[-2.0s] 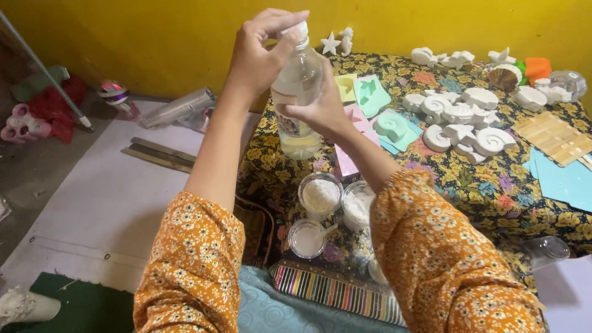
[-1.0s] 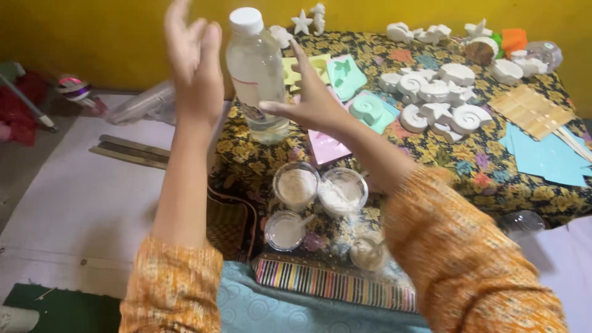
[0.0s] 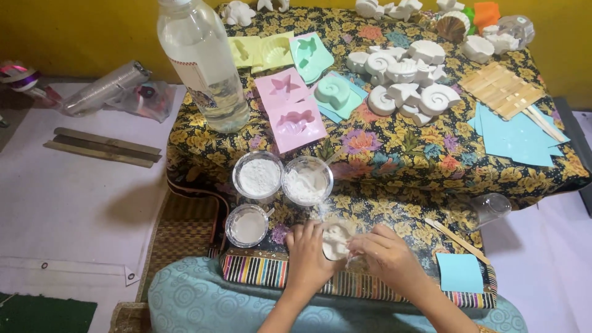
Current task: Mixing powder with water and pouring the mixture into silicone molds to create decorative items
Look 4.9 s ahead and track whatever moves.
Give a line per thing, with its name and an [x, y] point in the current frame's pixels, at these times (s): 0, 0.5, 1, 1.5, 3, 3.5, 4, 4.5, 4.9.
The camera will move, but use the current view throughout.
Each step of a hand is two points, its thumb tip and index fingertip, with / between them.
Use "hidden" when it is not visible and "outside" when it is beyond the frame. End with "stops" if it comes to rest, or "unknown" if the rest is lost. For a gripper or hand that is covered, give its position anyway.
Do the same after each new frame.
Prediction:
wooden stirring stick: [346, 244] [345, 244] [338, 249] [341, 259] [347, 242] [349, 246] [342, 251] stops
left hand: [350, 262]/[329, 223] [360, 260]/[334, 236] [356, 265]/[333, 230] stops
right hand: [358, 251]/[352, 248] [359, 247]/[351, 245] [351, 249]/[341, 246] [351, 261]/[344, 258] [355, 240]/[347, 241] [358, 252]/[350, 252] [355, 254]/[345, 254] [356, 256]/[349, 260] [353, 256]/[347, 258]

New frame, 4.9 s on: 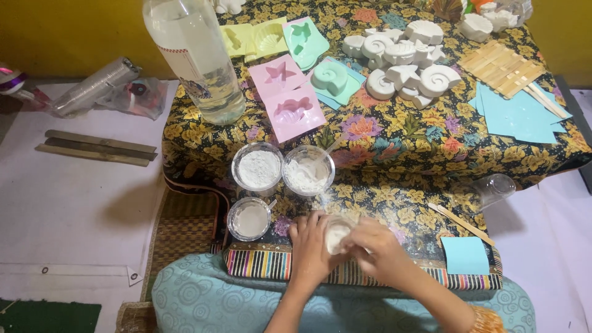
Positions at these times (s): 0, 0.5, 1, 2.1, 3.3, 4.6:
wooden stirring stick: [341, 246] [350, 247] [352, 243] [355, 244] [341, 250] [344, 234]
left hand: [362, 257]/[333, 221] [363, 258]/[331, 219] [367, 254]/[333, 221] [362, 255]/[329, 221] [345, 263]/[334, 221] [353, 264]/[334, 223]
right hand: [354, 247]/[348, 250] [365, 244]/[357, 249] [365, 239]/[359, 242] [371, 243]/[364, 244] [350, 251]/[343, 248] [356, 233]/[346, 233]

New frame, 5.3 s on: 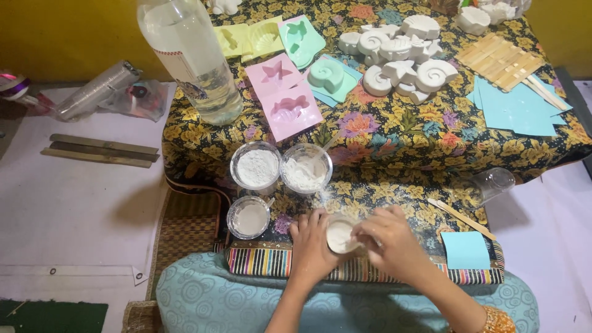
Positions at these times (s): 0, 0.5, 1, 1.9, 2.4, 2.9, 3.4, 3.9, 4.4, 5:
small mixing cup: [341, 235] [344, 232] [346, 231] [344, 231] [341, 223] [342, 221] [340, 222] [342, 222] [341, 222] [344, 226]
wooden stirring stick: [352, 241] [354, 230] [354, 225] [349, 232] [352, 212] [352, 212] [352, 212] [352, 212] [352, 212] [353, 222]
clear plastic spoon: [325, 150] [325, 150] [325, 150] [325, 150] [321, 162] [324, 161] [330, 160] [366, 215] [336, 161] [334, 152]
left hand: [365, 256]/[331, 220] [363, 253]/[332, 218] [362, 251]/[333, 218] [363, 250]/[335, 218] [351, 241]/[328, 209] [349, 245]/[325, 211] [349, 242]/[326, 212] [356, 240]/[323, 212] [355, 243]/[325, 212] [351, 251]/[328, 210]
right hand: [366, 236]/[354, 234] [363, 230]/[352, 229] [365, 223]/[356, 220] [355, 227]/[353, 228] [333, 147]/[324, 145] [345, 148]/[340, 150] [377, 145]/[366, 150] [403, 218]/[392, 220] [376, 153]/[364, 156] [360, 220]/[353, 213]

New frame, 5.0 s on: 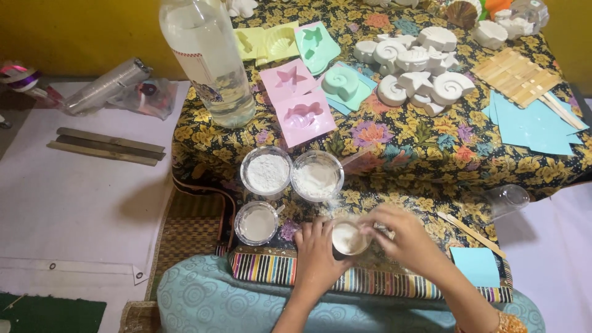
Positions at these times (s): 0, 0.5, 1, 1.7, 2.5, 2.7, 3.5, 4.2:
wooden stirring stick: [360, 234] [355, 236] [359, 242] [356, 246] [353, 251] [360, 236] [363, 242] [354, 254]
right hand: [367, 232]/[360, 225] [364, 237]/[362, 234] [372, 240]/[367, 243] [369, 246]/[363, 246] [363, 252]/[358, 248] [369, 232]/[364, 228] [376, 241]/[370, 241] [368, 251]/[362, 255]

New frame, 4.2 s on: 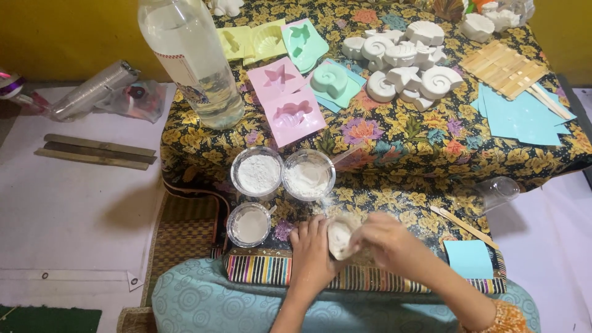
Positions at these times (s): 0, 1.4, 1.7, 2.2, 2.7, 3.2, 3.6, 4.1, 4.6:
wooden stirring stick: [350, 248] [356, 236] [351, 242] [344, 246] [349, 232] [354, 232] [356, 236] [344, 248] [359, 237]
left hand: [361, 264]/[329, 218] [360, 257]/[331, 222] [356, 260]/[327, 223] [357, 257]/[329, 221] [360, 258]/[332, 221] [363, 254]/[331, 222] [361, 256]/[329, 224] [350, 252]/[330, 218] [352, 256]/[326, 222]
right hand: [364, 245]/[357, 249] [367, 232]/[361, 233] [367, 243]/[357, 240] [354, 251]/[348, 242] [363, 231]/[351, 228] [365, 236]/[355, 234] [377, 236]/[363, 236] [351, 248]/[340, 243] [376, 238]/[364, 234]

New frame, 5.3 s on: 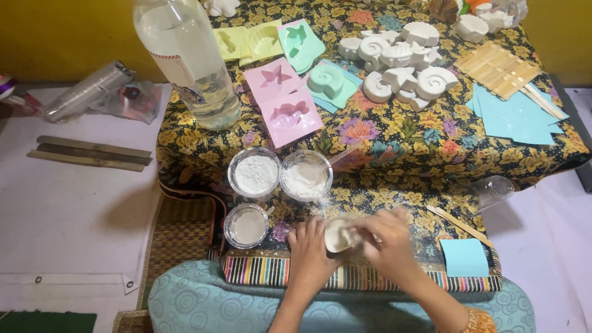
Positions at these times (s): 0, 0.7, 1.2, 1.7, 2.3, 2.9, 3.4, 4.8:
clear plastic spoon: [332, 159] [332, 159] [332, 159] [332, 159] [324, 166] [367, 202] [360, 180] [332, 160]
right hand: [356, 229]/[349, 225] [368, 231]/[352, 225] [369, 231]/[357, 228] [356, 211]/[354, 182] [343, 148]/[335, 152] [419, 181]/[406, 185] [403, 173]/[395, 171] [357, 237]/[353, 238]

